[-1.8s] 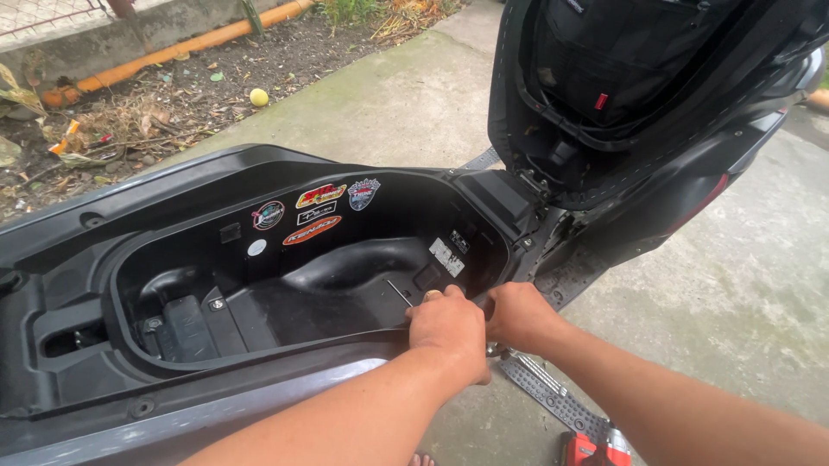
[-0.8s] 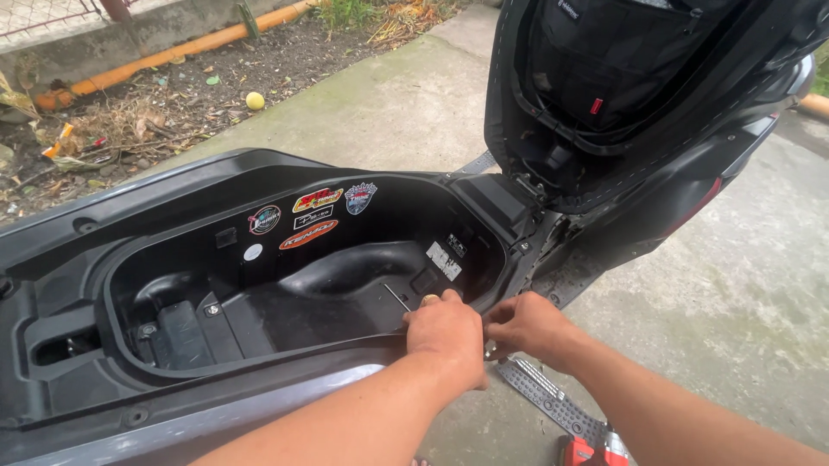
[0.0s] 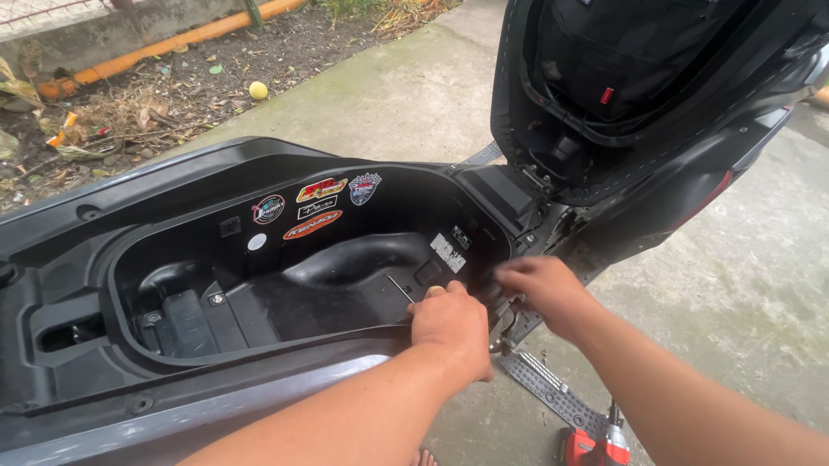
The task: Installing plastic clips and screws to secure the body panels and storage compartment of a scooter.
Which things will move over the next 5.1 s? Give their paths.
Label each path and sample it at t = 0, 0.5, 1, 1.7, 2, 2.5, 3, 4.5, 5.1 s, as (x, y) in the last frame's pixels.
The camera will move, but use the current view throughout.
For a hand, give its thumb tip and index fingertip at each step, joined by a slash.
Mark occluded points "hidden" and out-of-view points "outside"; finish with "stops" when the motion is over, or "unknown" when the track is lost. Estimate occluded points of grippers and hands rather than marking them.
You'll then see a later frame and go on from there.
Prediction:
right hand: (498, 277)/(493, 276) (489, 272)/(491, 267) (493, 321)/(494, 321) (491, 325)/(491, 325) (494, 329)/(499, 329) (494, 319)/(493, 326) (491, 321)/(477, 328) (487, 327)/(465, 332) (484, 328)/(468, 330)

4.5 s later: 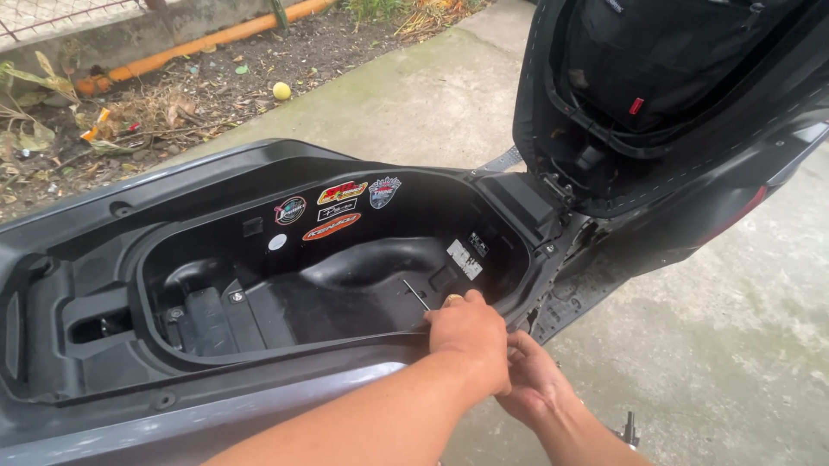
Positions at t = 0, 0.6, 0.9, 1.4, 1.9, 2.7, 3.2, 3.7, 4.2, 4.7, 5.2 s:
left hand: (499, 393)/(476, 331) (497, 391)/(476, 331) (494, 392)/(472, 326) (499, 391)/(474, 322) (502, 381)/(473, 322) (399, 418)/(369, 342) (162, 323)/(135, 290) outside/(9, 315) (246, 176)/(205, 142) (248, 202)/(226, 152) (242, 209)/(228, 168)
right hand: (503, 337)/(480, 341) (500, 338)/(482, 339) (513, 337)/(491, 341) (501, 333)/(484, 341) (515, 336)/(495, 342) (503, 335)/(490, 341) (511, 332)/(487, 335) (517, 317)/(494, 326) (464, 330)/(464, 353) (469, 338)/(476, 363) (473, 348)/(487, 371)

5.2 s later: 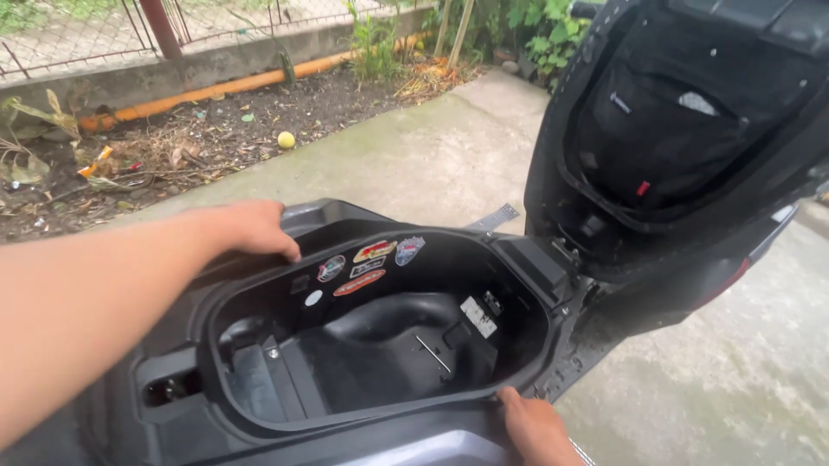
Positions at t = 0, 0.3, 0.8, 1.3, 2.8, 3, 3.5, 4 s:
small black plastic push clip: hidden hidden hidden hidden hidden hidden (398, 275) (189, 267)
left hand: (295, 256)/(277, 216) (290, 201)/(268, 182) (206, 229)/(187, 261) (212, 232)/(181, 257) (192, 251)/(192, 247) (194, 248)/(197, 241) (181, 254)/(180, 242) (176, 251)/(177, 243)
right hand: (505, 389)/(516, 412) (514, 301)/(532, 292) (341, 208)/(332, 181) (325, 238)/(306, 200) (455, 341)/(456, 326) (451, 336)/(458, 334) (404, 275)/(399, 279) (192, 259)/(191, 256)

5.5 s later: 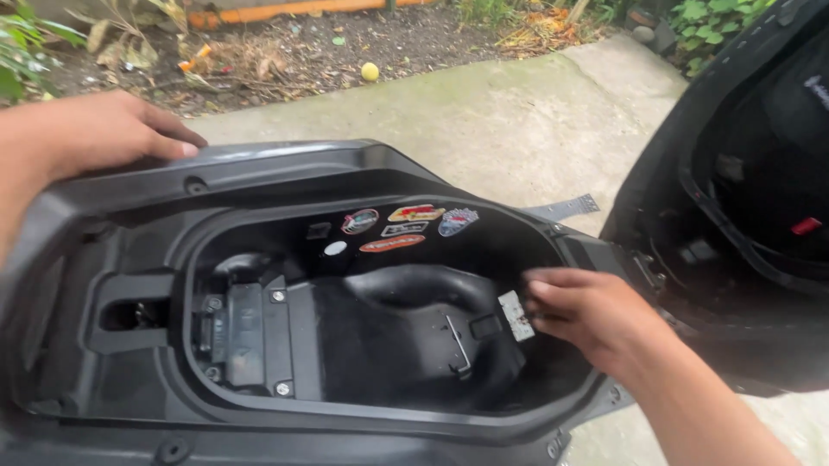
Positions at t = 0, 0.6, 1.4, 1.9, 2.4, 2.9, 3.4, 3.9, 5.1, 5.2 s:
small black plastic push clip: (526, 281) (175, 181) (201, 174) (371, 257) (454, 267) (485, 316) hidden hidden hidden hidden
left hand: (188, 154)/(194, 142) (178, 156)/(188, 143) (193, 159)/(188, 151) (221, 162)/(203, 143) (223, 169)/(233, 137) (231, 183)/(233, 142) (233, 179)/(231, 139) (330, 132)/(307, 110) (412, 186)/(391, 172) (413, 186)/(390, 173)
right hand: (537, 283)/(526, 276) (178, 177)/(177, 172) (211, 170)/(228, 166) (371, 258)/(372, 266) (462, 268)/(455, 275) (485, 319)/(483, 318) (453, 332)/(454, 315) (449, 322)/(454, 321) (447, 184)/(441, 178) (449, 187)/(439, 178)

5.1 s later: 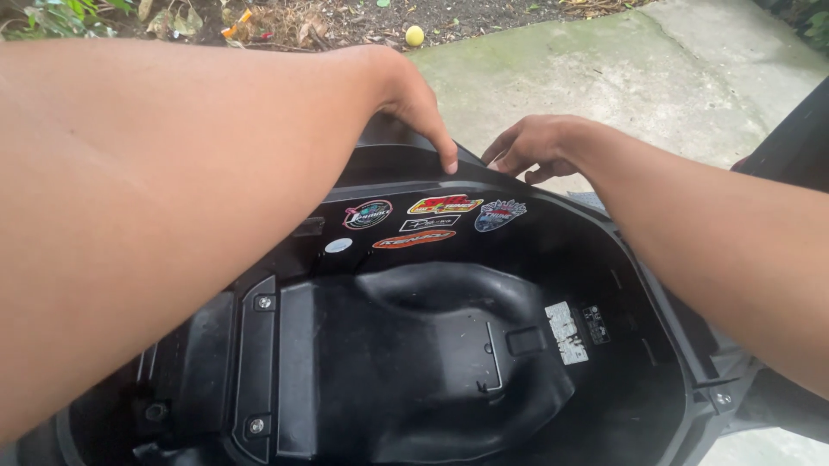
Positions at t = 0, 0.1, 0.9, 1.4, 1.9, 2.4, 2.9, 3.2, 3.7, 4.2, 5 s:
small black plastic push clip: hidden hidden hidden hidden hidden (495, 327) outside outside outside outside outside
left hand: (448, 176)/(424, 156) (450, 176)/(422, 157) (439, 175)/(420, 140) (447, 172)/(419, 140) (444, 169)/(417, 135) (449, 179)/(445, 177) outside outside outside outside outside
right hand: (495, 171)/(488, 163) (497, 174)/(485, 162) (504, 359)/(498, 349) (501, 390)/(500, 375) (496, 389)/(503, 379) (507, 330)/(493, 330) outside outside outside outside outside

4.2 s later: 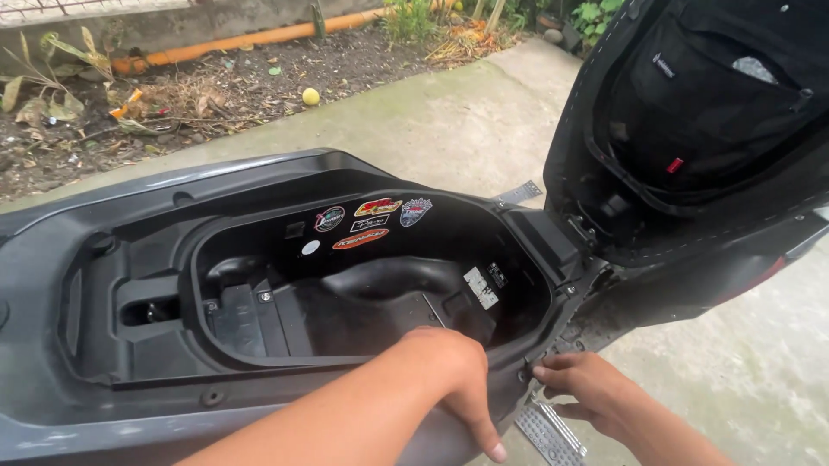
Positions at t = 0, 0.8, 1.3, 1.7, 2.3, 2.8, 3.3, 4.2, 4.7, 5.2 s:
left hand: (495, 465)/(454, 403) outside/(454, 401) (485, 464)/(452, 403) (488, 454)/(453, 392) (486, 454)/(452, 387) (481, 458)/(447, 398) (480, 453)/(450, 393) (481, 452)/(450, 386) (480, 454)/(450, 386) (479, 454)/(449, 378)
right hand: (540, 370)/(540, 370) (534, 372)/(533, 383) (524, 377)/(530, 379) (549, 377)/(532, 389) (524, 372)/(508, 379) (520, 368)/(504, 376) (524, 368)/(510, 375) (526, 368)/(517, 374) (527, 359)/(514, 367) (520, 367)/(512, 371)

